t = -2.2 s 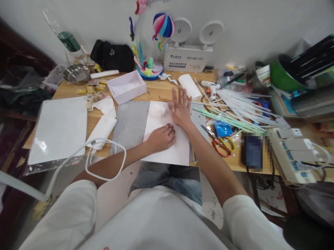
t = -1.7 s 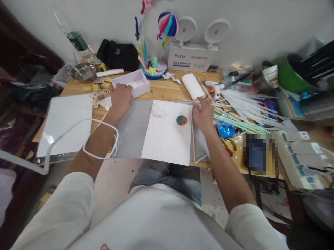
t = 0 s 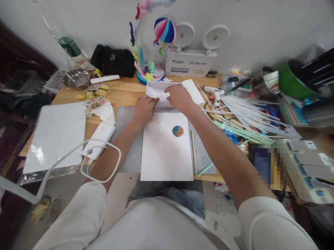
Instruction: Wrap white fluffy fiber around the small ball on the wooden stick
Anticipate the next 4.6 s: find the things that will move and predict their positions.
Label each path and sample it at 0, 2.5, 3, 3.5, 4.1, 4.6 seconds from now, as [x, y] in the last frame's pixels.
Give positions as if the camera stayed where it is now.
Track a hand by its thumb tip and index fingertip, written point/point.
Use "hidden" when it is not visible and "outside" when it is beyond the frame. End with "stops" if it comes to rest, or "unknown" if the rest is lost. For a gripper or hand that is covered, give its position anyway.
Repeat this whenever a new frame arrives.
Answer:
pale lilac open box: [161, 93] [164, 95] [157, 87] [147, 80] [145, 78] [151, 80]
clump of white fluffy scraps: [161, 94] hidden [177, 93] [165, 108] [157, 108] [157, 108]
left hand: [155, 104]/[159, 100] [156, 105]/[157, 105] [151, 101]/[153, 102] [143, 97]/[145, 98] [141, 96]/[143, 97] [146, 97]/[147, 99]

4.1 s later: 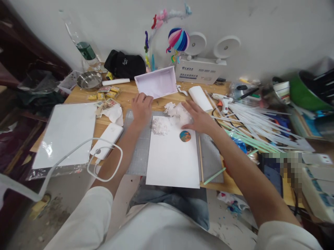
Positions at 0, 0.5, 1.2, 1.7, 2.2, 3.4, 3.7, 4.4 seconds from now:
pale lilac open box: [156, 83] [163, 85] [167, 84] [164, 87] [157, 82] [174, 87] [171, 88] [135, 96]
left hand: [151, 100]/[153, 100] [156, 101]/[156, 102] [156, 101]/[156, 103] [154, 101]/[156, 103] [150, 99]/[152, 100] [160, 104]/[160, 106] [158, 103]/[160, 105] [131, 102]/[132, 104]
right hand: [182, 127]/[182, 102] [174, 108]/[170, 93] [159, 100]/[150, 93] [172, 103]/[168, 103] [189, 111]/[184, 104] [163, 95]/[162, 99] [178, 106]/[175, 108] [183, 168]/[178, 156]

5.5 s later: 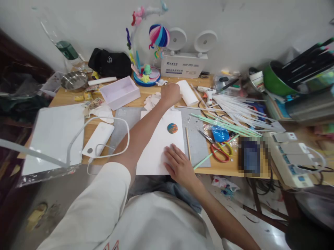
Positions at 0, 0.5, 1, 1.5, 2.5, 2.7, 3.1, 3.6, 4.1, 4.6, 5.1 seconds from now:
thin wooden stick: [188, 144] [189, 140] [194, 121] [179, 117] [184, 117] [192, 114] [212, 106] [188, 110] [186, 111] [192, 110] [186, 112]
left hand: [180, 95]/[177, 92] [180, 94]/[181, 95] [173, 118]/[172, 121] [173, 118]/[170, 121] [174, 123]/[173, 119] [172, 120]/[172, 118] [174, 119]/[174, 117] [171, 122]/[174, 119] stops
right hand: [166, 164]/[163, 152] [187, 143]/[189, 142] [188, 126]/[189, 127] [173, 122]/[177, 123] [175, 122]/[176, 124] [188, 112]/[184, 112] [203, 107]/[194, 107] [182, 112]/[182, 117] [179, 114]/[178, 118] [185, 111]/[184, 117] [179, 114]/[179, 118]

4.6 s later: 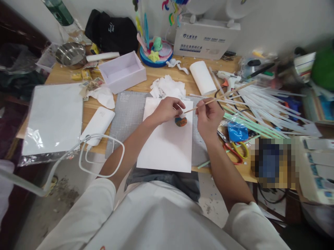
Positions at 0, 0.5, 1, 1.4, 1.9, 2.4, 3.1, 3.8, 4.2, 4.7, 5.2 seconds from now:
thin wooden stick: [214, 99] [203, 102] [199, 103] [190, 96] [211, 104] [214, 102] [201, 112] [204, 110] [209, 111] [206, 111] [201, 109]
left hand: [180, 113]/[184, 110] [177, 113]/[182, 110] [177, 113]/[182, 110] [171, 127]/[173, 125] [166, 108]/[167, 109] [165, 96]/[165, 99] [163, 87]/[166, 90] [174, 114]/[177, 114] [177, 112]/[179, 109] [173, 114]/[178, 111] [174, 113]/[178, 110]
right hand: [200, 101]/[197, 108] [191, 104]/[189, 108] [188, 104]/[187, 109] [182, 104]/[182, 109] [204, 101]/[202, 112] [204, 103]/[201, 112] [187, 112]/[185, 116] [190, 109]/[187, 113] [198, 108]/[193, 111] [193, 110]/[190, 115] [188, 110]/[185, 115]

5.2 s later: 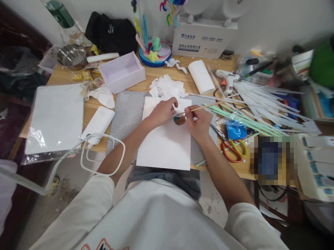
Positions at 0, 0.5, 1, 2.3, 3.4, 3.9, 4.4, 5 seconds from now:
thin wooden stick: [199, 108] [180, 96] [215, 101] [200, 105] [198, 106] [199, 107] [194, 107] [216, 99]
left hand: [173, 112]/[177, 109] [169, 98]/[173, 98] [156, 90]/[158, 90] [169, 97]/[166, 98] [172, 113]/[173, 115] [174, 112]/[173, 114] [174, 110]/[174, 113] [157, 90]/[159, 92]
right hand: [186, 109]/[184, 113] [174, 105]/[179, 112] [212, 93]/[204, 105] [189, 105]/[186, 111] [185, 105]/[183, 111] [183, 108]/[181, 114] [180, 108]/[180, 114] [204, 97]/[196, 106]

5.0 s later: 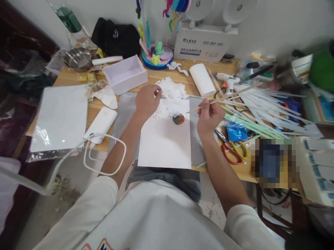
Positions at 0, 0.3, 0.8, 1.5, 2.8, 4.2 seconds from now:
thin wooden stick: [216, 101] [200, 106] [187, 101] [190, 101] [202, 102] [197, 104]
left hand: [159, 91]/[161, 93] [158, 92]/[160, 96] [160, 94]/[162, 97] [161, 93]/[163, 97] [173, 117]/[176, 117] [149, 93]/[148, 96]
right hand: [204, 99]/[196, 108] [190, 105]/[186, 112] [176, 107]/[178, 115] [179, 105]/[180, 114] [190, 103]/[187, 112] [186, 104]/[184, 112]

